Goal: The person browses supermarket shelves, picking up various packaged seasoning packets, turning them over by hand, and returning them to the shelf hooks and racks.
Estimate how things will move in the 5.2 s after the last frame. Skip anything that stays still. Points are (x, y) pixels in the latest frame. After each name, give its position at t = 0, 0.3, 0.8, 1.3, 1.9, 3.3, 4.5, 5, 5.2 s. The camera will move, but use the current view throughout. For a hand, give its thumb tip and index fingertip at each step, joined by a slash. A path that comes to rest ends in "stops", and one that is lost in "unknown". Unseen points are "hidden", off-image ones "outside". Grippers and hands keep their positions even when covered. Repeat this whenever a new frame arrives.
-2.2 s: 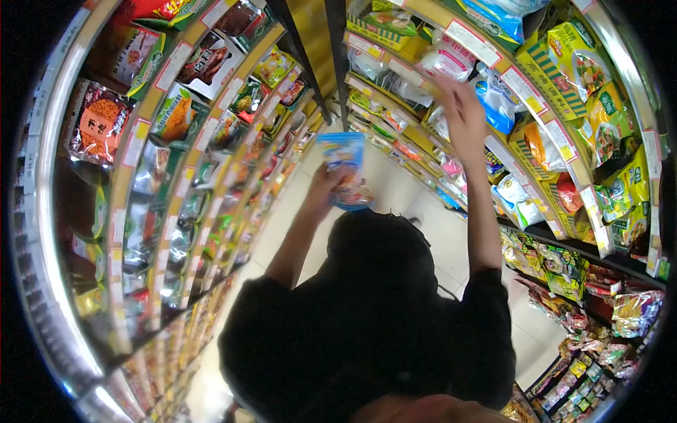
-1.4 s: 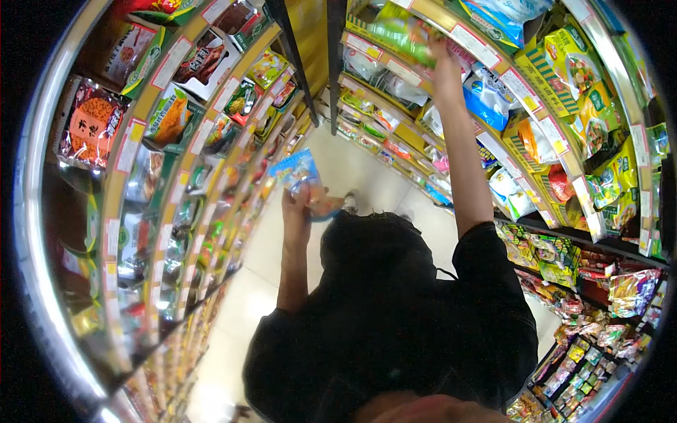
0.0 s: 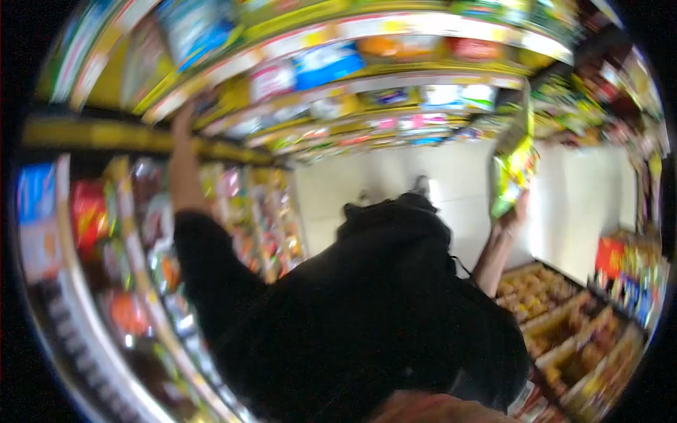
green and yellow bouillon bag: (513, 164) (578, 66) (560, 47) outside outside outside hidden hidden hidden
left hand: (195, 87)/(187, 84) (206, 90)/(193, 84) (363, 161)/(361, 142) (474, 54)/(499, 36) (492, 13)/outside (455, 176)/(454, 174) (570, 200)/(567, 201) (594, 175)/(593, 174) (614, 181)/(613, 180)
right hand: (518, 195)/(518, 170) (611, 95)/(608, 82) (596, 53)/(590, 58) (578, 5)/(581, 7) (558, 15)/(566, 1) (520, 215)/(520, 212) (645, 165)/(643, 161) (649, 204)/(648, 201) (652, 209)/(651, 206)

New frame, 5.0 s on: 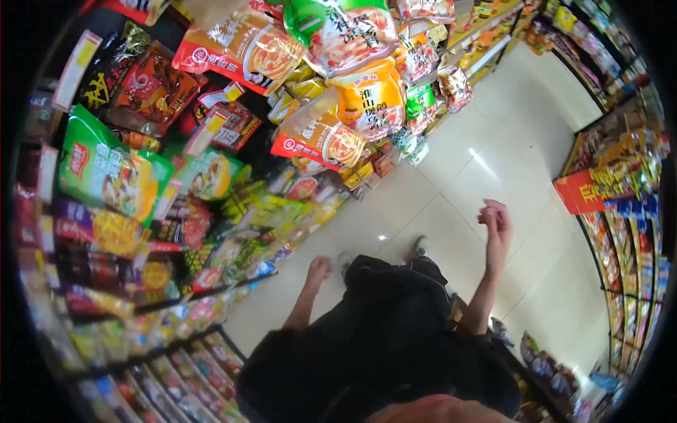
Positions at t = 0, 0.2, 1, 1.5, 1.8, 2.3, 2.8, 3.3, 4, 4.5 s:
yellow chicken soup mix pouch: (425, 10) (425, 10) outside outside outside outside (479, 39) (441, 227) (350, 243) (331, 146)
orange and red hot pot dipping sauce packet: (320, 135) (320, 135) (320, 135) (320, 135) (320, 135) (320, 135) (320, 135) (320, 135) (384, 185) (467, 166)
left hand: (328, 263)/(328, 261) (377, 234)/(378, 232) (405, 207)/(408, 205) (451, 224)/(452, 222) (459, 225)/(459, 223) (441, 170)/(442, 167) (445, 138)/(442, 135) (407, 230)/(397, 230) (309, 227)/(304, 225) (303, 121)/(290, 108)
right hand: (490, 209)/(485, 202) (528, 189)/(522, 182) outside outside outside outside (512, 39)/(491, 13) (412, 131)/(398, 128) (396, 169)/(390, 165) (471, 154)/(474, 158)

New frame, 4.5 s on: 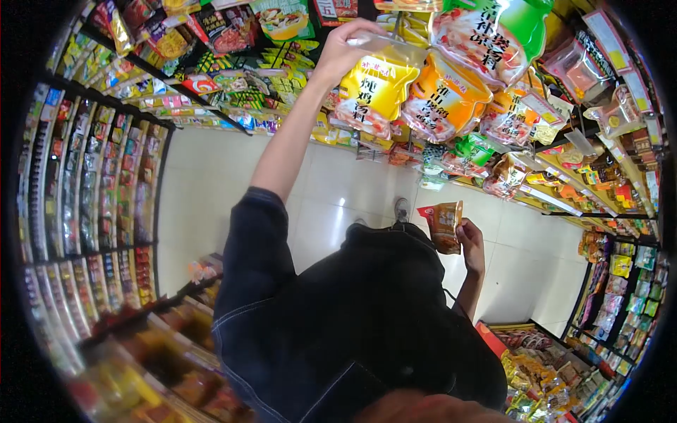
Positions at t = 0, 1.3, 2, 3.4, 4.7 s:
orange and red hot pot dipping sauce packet: (443, 226) (426, 136) outside outside outside
green soup mix pouch: (490, 35) (490, 35) (490, 35) (528, 89) (409, 204)
left hand: (381, 51)/(384, 34) (414, 97)/(411, 97) outside (395, 108)/(398, 82) (405, 158)/(403, 158)
right hand: (456, 224)/(455, 229) (453, 141)/(453, 139) (484, 144)/(475, 139) (595, 58)/(579, 43) (524, 140)/(540, 131)

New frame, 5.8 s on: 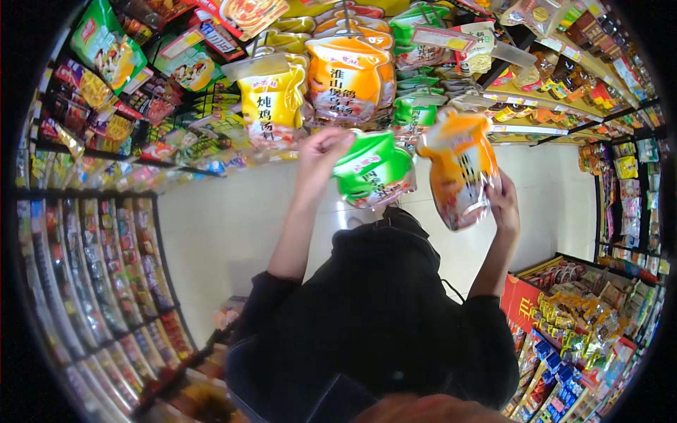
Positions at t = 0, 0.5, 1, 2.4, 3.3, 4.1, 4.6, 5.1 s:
green soup mix pouch: (373, 170) (346, 231) (368, 252) (448, 87) (438, 70) (439, 64) stops
orange soup mix pouch: (462, 169) (361, 106) (367, 91) (353, 91) stops
white and red hot pot dipping sauce packet: (475, 45) (475, 45) (475, 45) (475, 45) (475, 45) (475, 45) (475, 44) (459, 45)
left hand: (350, 136)/(351, 136) (330, 216)/(330, 215) (344, 251)/(344, 249) (452, 92)/(455, 62) (456, 75)/(445, 48) (455, 70)/(440, 49) (456, 65)/(447, 46) (453, 55)/(449, 25)
right hand: (488, 188)/(482, 164) (393, 134)/(392, 113) (392, 110)/(390, 100) (464, 49)/(457, 45) (461, 45)/(458, 43) (459, 46)/(455, 44) (479, 58)/(475, 52) (481, 62)/(483, 61)

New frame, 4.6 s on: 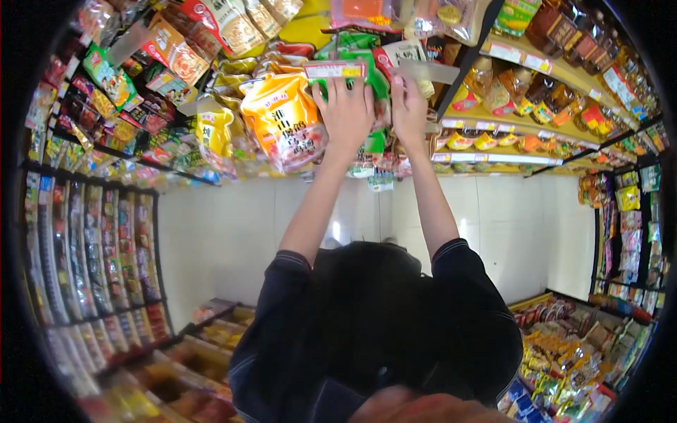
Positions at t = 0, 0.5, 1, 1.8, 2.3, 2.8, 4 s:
green soup mix pouch: (366, 90) (367, 89) (350, 99) stops
white and red hot pot dipping sauce packet: (405, 66) (404, 69) (430, 105) (280, 98) (236, 32) (231, 38) (229, 37)
left hand: (369, 91)/(360, 73) (374, 81)/(365, 51) (378, 166)/(378, 138) (224, 81)/(231, 81) (181, 8)/(180, 1) (177, 24)/(177, 11) (171, 21)/(173, 5)
right hand: (393, 81)/(394, 75) (416, 84)/(424, 83) (450, 116)/(446, 110) (279, 120)/(284, 117) (227, 32)/(237, 33) (233, 45)/(245, 44) (232, 31)/(239, 29)

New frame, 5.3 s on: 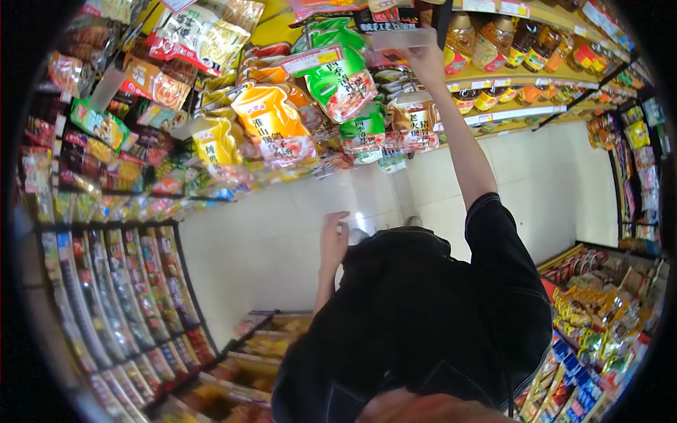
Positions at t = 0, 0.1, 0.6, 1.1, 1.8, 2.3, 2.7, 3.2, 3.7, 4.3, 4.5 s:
black and red hot pot base packet: (394, 34) (403, 45) (429, 132) (352, 47) outside outside outside (362, 8) (325, 10) stops
beige hot pot base packet: hidden hidden (380, 26) hidden hidden hidden hidden hidden hidden (406, 44) (422, 64)
left hand: (346, 225)/(348, 214) (342, 228)/(343, 218) (343, 143)/(342, 131) (318, 2)/outside outside outside outside outside (336, 284)/(337, 284) (354, 312)/(355, 311) (342, 286)/(342, 284)
right hand: (397, 44)/(415, 30) (406, 46)/(415, 32) (445, 127)/(439, 119) (364, 38)/(372, 42) outside outside outside (439, 81)/(430, 71) (405, 52)/(420, 31) (421, 53)/(422, 48) (447, 64)/(442, 57)

